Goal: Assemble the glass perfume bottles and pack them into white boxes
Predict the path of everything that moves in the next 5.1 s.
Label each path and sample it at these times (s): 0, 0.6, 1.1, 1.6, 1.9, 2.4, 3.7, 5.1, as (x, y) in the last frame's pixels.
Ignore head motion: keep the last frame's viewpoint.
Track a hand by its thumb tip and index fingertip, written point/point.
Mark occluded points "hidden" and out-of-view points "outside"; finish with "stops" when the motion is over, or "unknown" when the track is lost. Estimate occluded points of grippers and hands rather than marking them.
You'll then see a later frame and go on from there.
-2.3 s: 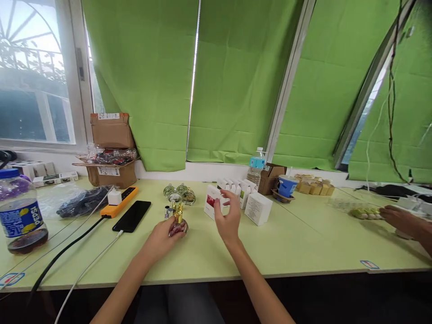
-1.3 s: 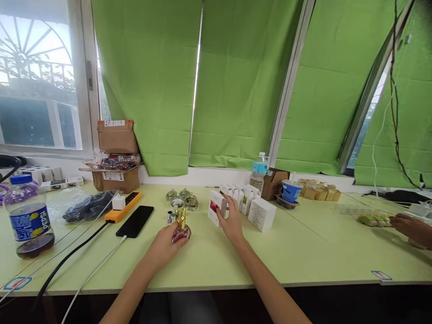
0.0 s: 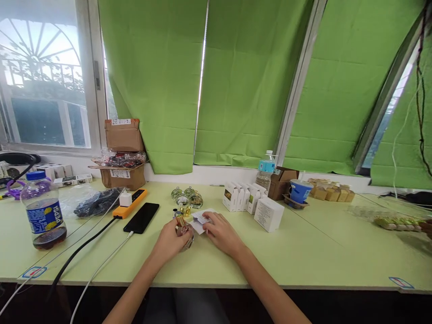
pink glass perfume bottle with gold cap: (184, 233) (186, 230) (185, 229) (186, 232) (190, 235) (193, 235) (188, 235) hidden
white box with red picture: (202, 222) (204, 223) (205, 226) (204, 230) (206, 233) (209, 230) (204, 234) (202, 232)
left hand: (192, 231)/(188, 229) (188, 223)/(188, 222) (191, 223)/(183, 224) (192, 227)/(181, 230) (194, 233)/(186, 233) (199, 246)/(193, 225) (191, 241)/(186, 226) (185, 233)/(183, 222)
right hand: (209, 230)/(206, 232) (200, 237)/(201, 237) (200, 237)/(201, 240) (200, 243)/(196, 231) (205, 250)/(202, 227) (216, 217)/(213, 215) (204, 242)/(206, 217) (203, 246)/(205, 219)

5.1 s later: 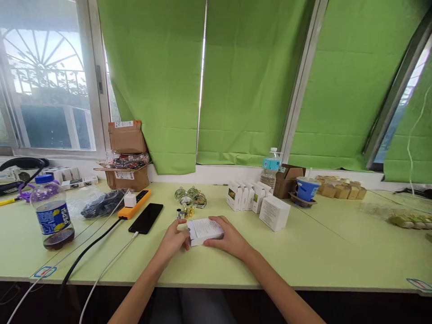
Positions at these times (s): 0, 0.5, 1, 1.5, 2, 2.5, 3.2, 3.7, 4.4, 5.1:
white box with red picture: (205, 231) (202, 232) (209, 227) (209, 234) (211, 234) (207, 235) (206, 242) (207, 250) (209, 245) (204, 256)
left hand: (189, 233)/(187, 222) (193, 236)/(191, 224) (199, 227)/(202, 226) (204, 236)/(202, 230) (210, 241)/(209, 229) (194, 218)/(197, 220) (201, 233)/(203, 225) (204, 246)/(208, 238) (202, 240)/(208, 237) (204, 232)/(209, 226)
right hand: (207, 246)/(208, 219) (199, 251)/(199, 222) (205, 235)/(208, 220) (208, 242)/(201, 221) (212, 230)/(202, 216) (214, 236)/(203, 223) (218, 231)/(205, 226) (218, 232)/(204, 231) (206, 258)/(204, 223) (205, 245)/(199, 235)

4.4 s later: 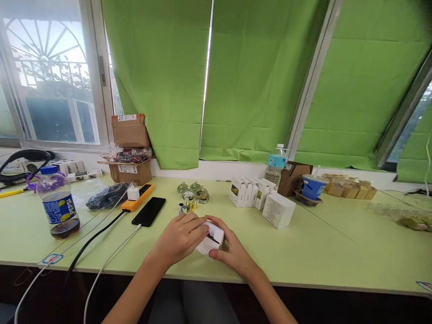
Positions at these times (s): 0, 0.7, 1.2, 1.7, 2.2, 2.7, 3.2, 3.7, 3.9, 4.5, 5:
white box with red picture: (211, 239) (206, 250) (212, 231) (212, 234) (213, 228) (216, 228) (216, 229) (216, 232) stops
left hand: (205, 235)/(211, 232) (206, 227)/(212, 221) (219, 255)/(212, 211) (217, 237)/(214, 223) (210, 225)/(204, 211) (217, 237)/(211, 227) (217, 237)/(203, 222) (217, 239)/(211, 225) (218, 239)/(210, 226) (215, 237)/(210, 219) (214, 238)/(210, 223)
right hand: (209, 253)/(207, 218) (207, 239)/(202, 230) (223, 218)/(212, 225) (233, 236)/(215, 220) (222, 229)/(221, 218) (224, 229)/(227, 212) (222, 229)/(221, 220) (220, 232)/(221, 223) (221, 232)/(222, 224) (219, 231)/(216, 218) (219, 233)/(214, 221)

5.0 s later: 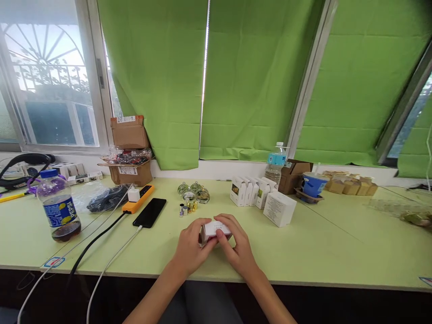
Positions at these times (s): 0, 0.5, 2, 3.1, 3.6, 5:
white box with red picture: (216, 232) (218, 233) (226, 243) (229, 242) (228, 239) (214, 234)
left hand: (215, 238)/(211, 223) (216, 238)/(212, 225) (226, 255)/(225, 243) (224, 250)/(227, 235) (224, 248)/(226, 232) (207, 225)/(206, 211)
right hand: (219, 233)/(215, 221) (220, 234)/(218, 223) (230, 227)/(222, 221) (235, 228)/(221, 226) (223, 231)/(217, 228) (215, 235)/(215, 227)

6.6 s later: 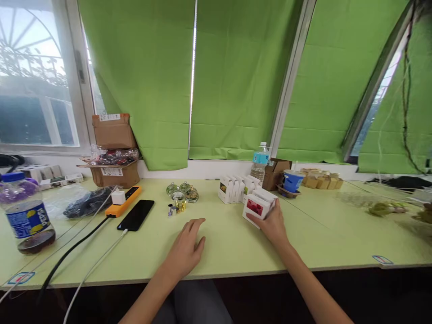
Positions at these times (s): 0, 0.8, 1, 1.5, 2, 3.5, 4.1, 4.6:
green glass perfume bottle: (192, 194) (192, 194) (192, 194) (192, 194) (192, 194) (195, 211) (176, 223) (190, 231)
left hand: (202, 239)/(208, 222) (202, 240)/(208, 223) (202, 241)/(209, 224) (202, 243)/(209, 226) (204, 245)/(209, 241) (199, 236)/(203, 230) (181, 225)/(180, 223) (196, 237)/(196, 227)
right hand: (250, 215)/(278, 200) (252, 210)/(280, 199) (252, 209)/(280, 198) (248, 212)/(251, 202) (200, 207)/(199, 198) (201, 210)/(198, 210) (185, 215)/(181, 213) (183, 212)/(182, 215)

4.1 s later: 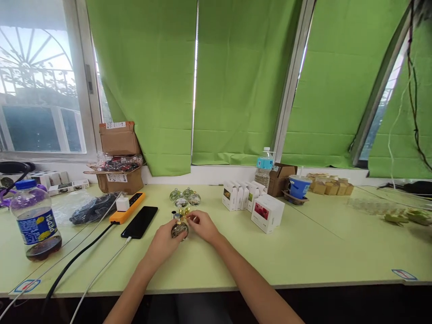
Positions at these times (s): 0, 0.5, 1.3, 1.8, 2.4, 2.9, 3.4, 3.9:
green glass perfume bottle: (180, 230) (194, 239) (183, 231) stops
left hand: (184, 233)/(184, 230) (200, 245)/(200, 235) (186, 234)/(184, 222) stops
right hand: (189, 222)/(185, 220) (186, 219)/(185, 222) (186, 210)/(184, 209) (184, 214)/(182, 211) (183, 218)/(182, 216) (183, 218)/(183, 216) (184, 219)/(185, 217) (186, 214)/(185, 220)

